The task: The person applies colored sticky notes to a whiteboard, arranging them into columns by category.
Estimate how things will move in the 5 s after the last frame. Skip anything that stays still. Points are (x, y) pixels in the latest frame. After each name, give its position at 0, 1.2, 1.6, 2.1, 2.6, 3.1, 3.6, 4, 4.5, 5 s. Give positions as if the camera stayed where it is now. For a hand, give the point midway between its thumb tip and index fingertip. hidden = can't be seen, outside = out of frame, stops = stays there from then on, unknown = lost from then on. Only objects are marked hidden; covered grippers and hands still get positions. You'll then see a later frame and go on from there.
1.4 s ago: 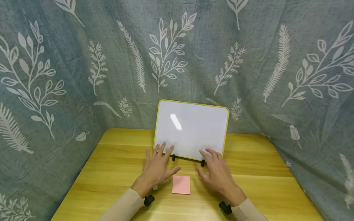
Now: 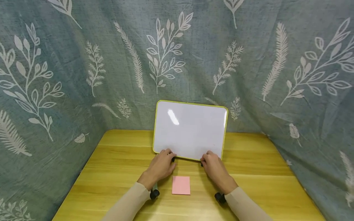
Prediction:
left hand: (180, 157) (180, 163) (180, 163) (177, 164) (167, 175) (161, 178) stops
right hand: (205, 159) (206, 160) (206, 161) (206, 162) (203, 161) (188, 167) (173, 175) (163, 180) (161, 183) (160, 183)

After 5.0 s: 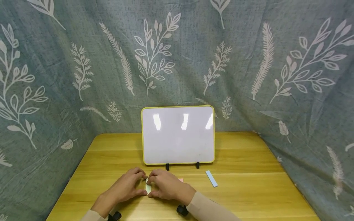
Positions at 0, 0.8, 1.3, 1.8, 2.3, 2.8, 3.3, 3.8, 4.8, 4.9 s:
green sticky note strip: hidden hidden hidden hidden hidden hidden (149, 182) (150, 177) (157, 154) (158, 151)
right hand: (153, 187) (152, 187) (152, 187) (153, 184) (155, 180) (151, 180) (153, 177) (156, 169) (163, 149) (164, 147)

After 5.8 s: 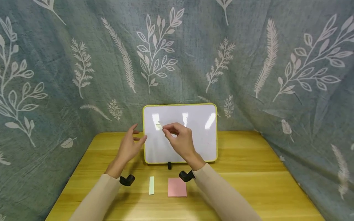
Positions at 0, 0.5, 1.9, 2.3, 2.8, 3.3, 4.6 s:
green sticky note strip: (159, 126) (156, 119) (154, 114) (153, 114) (153, 116) stops
left hand: (147, 128) (151, 115) (156, 106) (156, 107) (157, 107) (158, 107) (154, 111)
right hand: (167, 129) (163, 123) (158, 117) (158, 118) (158, 120) (158, 121) (163, 134)

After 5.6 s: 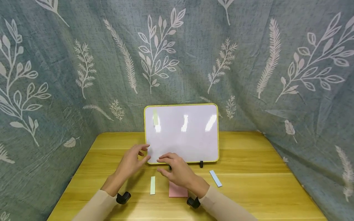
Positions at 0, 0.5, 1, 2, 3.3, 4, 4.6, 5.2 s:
left hand: (155, 150) (155, 170) (155, 178) (156, 181) stops
right hand: (162, 164) (158, 178) (157, 182) (158, 186) (156, 186) (155, 181) (156, 181) (158, 178)

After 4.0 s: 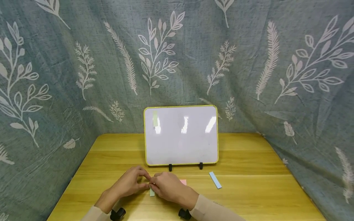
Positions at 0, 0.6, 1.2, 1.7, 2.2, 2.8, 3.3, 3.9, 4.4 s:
green sticky note strip: hidden hidden (154, 184) (154, 181) (155, 180) (156, 176) (159, 173) (163, 164) (163, 154)
right hand: (155, 183) (156, 183) (157, 179) (160, 176) (161, 173) (164, 169) (167, 166) (172, 159) (173, 153)

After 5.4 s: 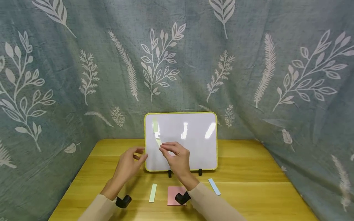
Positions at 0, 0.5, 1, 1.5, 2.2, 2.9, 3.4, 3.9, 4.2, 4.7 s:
left hand: (152, 150) (150, 132) (153, 128) (153, 127) (154, 126) (156, 125) (157, 123) (157, 123) (156, 125) (153, 131)
right hand: (165, 146) (161, 145) (160, 143) (160, 142) (159, 143) (159, 144) (159, 145) (159, 145) (158, 147) (160, 152)

